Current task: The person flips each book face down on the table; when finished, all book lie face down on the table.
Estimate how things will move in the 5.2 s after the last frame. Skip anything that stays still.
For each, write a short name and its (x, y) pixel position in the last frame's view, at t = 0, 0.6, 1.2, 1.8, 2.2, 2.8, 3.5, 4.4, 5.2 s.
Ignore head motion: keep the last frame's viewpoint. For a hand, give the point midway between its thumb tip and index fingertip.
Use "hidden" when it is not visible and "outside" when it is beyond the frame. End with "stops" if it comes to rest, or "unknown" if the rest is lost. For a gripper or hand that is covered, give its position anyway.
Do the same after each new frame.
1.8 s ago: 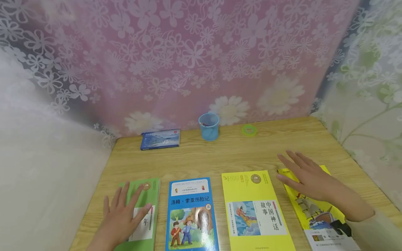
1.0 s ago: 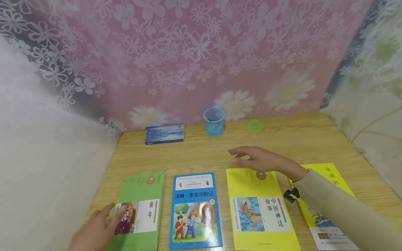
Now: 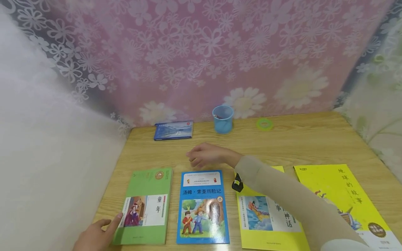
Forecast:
green book: (144, 205) (144, 205) (144, 205) (144, 204) (144, 203) (137, 191) (134, 188) (145, 192) (157, 203)
left hand: (119, 219) (121, 222) (126, 231) (126, 232) (122, 229) (110, 216) (107, 219) (123, 223) (135, 225)
right hand: (192, 156) (176, 164) (173, 170) (174, 170) (174, 167) (174, 161) (174, 155) (175, 158) (176, 164)

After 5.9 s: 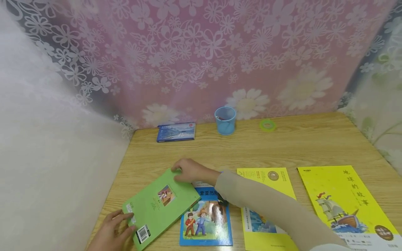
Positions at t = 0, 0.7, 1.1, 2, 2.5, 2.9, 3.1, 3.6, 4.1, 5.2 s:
green book: (160, 206) (161, 205) (161, 204) (155, 206) (152, 205) (149, 205) stops
left hand: (141, 220) (144, 200) (146, 205) (141, 215) (140, 219) (139, 223) (141, 223) (143, 223) (147, 224) (180, 231)
right hand: (177, 174) (193, 203) (195, 201) (187, 191) (185, 190) (176, 186) (173, 186) unknown

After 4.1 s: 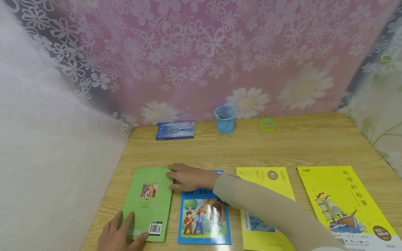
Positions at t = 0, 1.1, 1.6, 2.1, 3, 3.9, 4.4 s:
blue Tom Sawyer book: (203, 206) (203, 206) (203, 206) (205, 205) (202, 202) (192, 182) (204, 189)
left hand: (146, 221) (179, 229) (189, 231) (187, 229) (184, 223) (170, 204) (174, 212)
right hand: (173, 180) (223, 172) (220, 178) (220, 176) (224, 172) (225, 157) (225, 155)

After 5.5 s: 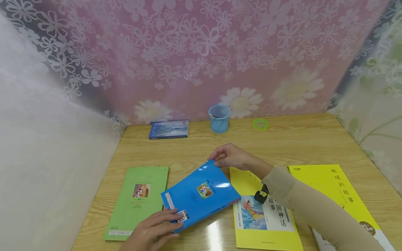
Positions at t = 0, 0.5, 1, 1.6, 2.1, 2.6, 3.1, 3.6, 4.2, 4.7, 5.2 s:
blue Tom Sawyer book: (200, 195) (199, 200) (199, 203) (199, 204) (199, 203) (198, 204) (198, 203) (196, 203) stops
left hand: (185, 229) (190, 238) (193, 240) (183, 223) (178, 204) (178, 204) (177, 212) (179, 222) (182, 229) stops
right hand: (216, 162) (215, 164) (214, 172) (217, 182) (229, 199) (231, 200) (229, 191) (222, 184) (214, 185) (213, 185) (216, 183)

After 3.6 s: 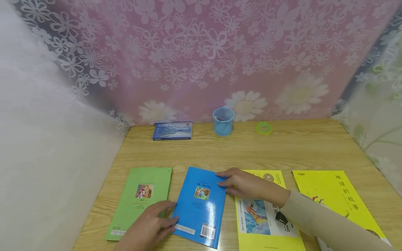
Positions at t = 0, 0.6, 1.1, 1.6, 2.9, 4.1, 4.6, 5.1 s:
yellow Chinese mythology book: (266, 211) (266, 211) (266, 211) (266, 211) (266, 211) (266, 209) (266, 207) (264, 200)
left hand: (182, 224) (185, 231) (186, 232) (187, 230) (238, 235) (249, 232) (244, 223) (242, 221)
right hand: (225, 187) (218, 188) (216, 187) (220, 186) (278, 175) (283, 176) (284, 175) (289, 170)

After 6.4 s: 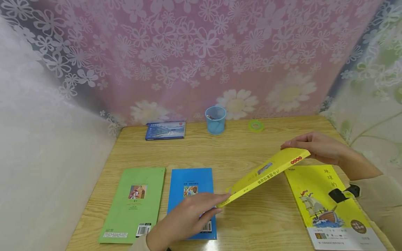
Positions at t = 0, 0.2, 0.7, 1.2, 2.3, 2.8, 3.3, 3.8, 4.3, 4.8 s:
yellow Chinese mythology book: (265, 174) (267, 175) (263, 185) (258, 191) (253, 196) (253, 196) (253, 199) stops
left hand: (230, 203) (233, 207) (236, 216) (240, 223) (248, 247) (242, 242) (232, 213) (228, 197) (228, 199) (227, 201)
right hand: (289, 147) (288, 147) (284, 152) (277, 157) (269, 162) (267, 162) (266, 171) (278, 199) (280, 202) (280, 195)

